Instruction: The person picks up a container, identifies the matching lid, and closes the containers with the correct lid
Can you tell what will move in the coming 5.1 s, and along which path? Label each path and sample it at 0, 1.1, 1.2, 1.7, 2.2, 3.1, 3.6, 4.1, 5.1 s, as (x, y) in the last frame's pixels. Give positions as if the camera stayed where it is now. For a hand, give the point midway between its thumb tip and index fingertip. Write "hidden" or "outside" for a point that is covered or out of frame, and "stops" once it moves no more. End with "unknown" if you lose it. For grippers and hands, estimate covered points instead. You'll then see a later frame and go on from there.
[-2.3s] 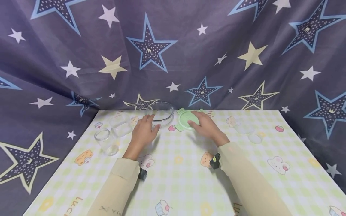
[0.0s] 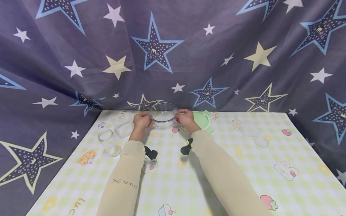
round clear glass container: (164, 115) (164, 118) (164, 118) (164, 120) (165, 123) (167, 130) (170, 133) (174, 136) (183, 140)
left hand: (146, 114) (146, 117) (146, 117) (147, 120) (148, 120) (150, 126) (152, 129) (156, 131) (165, 135)
right hand: (172, 112) (172, 115) (173, 115) (174, 116) (175, 118) (178, 124) (181, 127) (184, 130) (195, 135)

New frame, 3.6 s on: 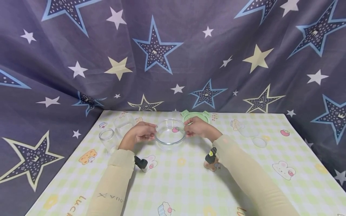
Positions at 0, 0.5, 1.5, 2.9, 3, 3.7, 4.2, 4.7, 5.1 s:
round clear glass container: (170, 133) (174, 135) (183, 140) (197, 139) stops
left hand: (153, 129) (156, 131) (165, 135) (179, 133) (179, 133) (179, 132) (177, 129) (174, 123) (174, 119)
right hand: (180, 128) (184, 130) (194, 135) (208, 134) (208, 134) (209, 133) (209, 130) (209, 122) (208, 118)

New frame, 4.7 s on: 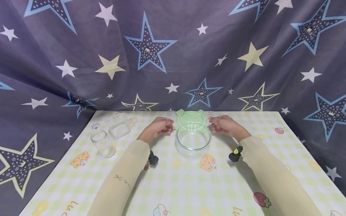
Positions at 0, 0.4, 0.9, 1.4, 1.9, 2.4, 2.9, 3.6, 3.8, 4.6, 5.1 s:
round green lid with four flaps: (191, 120) (191, 120) (191, 120) (191, 120) (191, 119) (190, 118) (190, 118) (190, 117) (190, 115) (193, 106) (195, 106)
left hand: (169, 123) (169, 119) (172, 117) (173, 119) (173, 117) (174, 114) (176, 115) (176, 114) (176, 112) (178, 103) (179, 102)
right hand: (205, 121) (203, 117) (202, 117) (200, 117) (200, 117) (199, 117) (200, 117) (200, 117) (200, 117) (201, 107) (204, 105)

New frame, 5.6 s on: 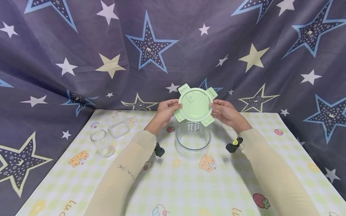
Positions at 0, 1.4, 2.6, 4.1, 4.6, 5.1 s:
round green lid with four flaps: (195, 105) (195, 109) (197, 119) (195, 118) (195, 118) (194, 123)
left hand: (178, 103) (177, 108) (174, 120) (173, 118) (172, 115) (174, 121)
right hand: (206, 104) (205, 111) (208, 117) (206, 117) (206, 117) (204, 122)

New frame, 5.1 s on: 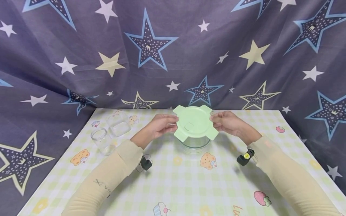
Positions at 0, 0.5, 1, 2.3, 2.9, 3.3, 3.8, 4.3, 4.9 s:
round green lid with four flaps: (194, 121) (194, 126) (193, 130) stops
left hand: (174, 119) (174, 123) (174, 127) (174, 129) (174, 129) (174, 129) (173, 128) (181, 143) (180, 146)
right hand: (204, 120) (205, 124) (205, 128) (205, 131) (205, 131) (205, 131) (205, 131) (200, 140) (200, 148)

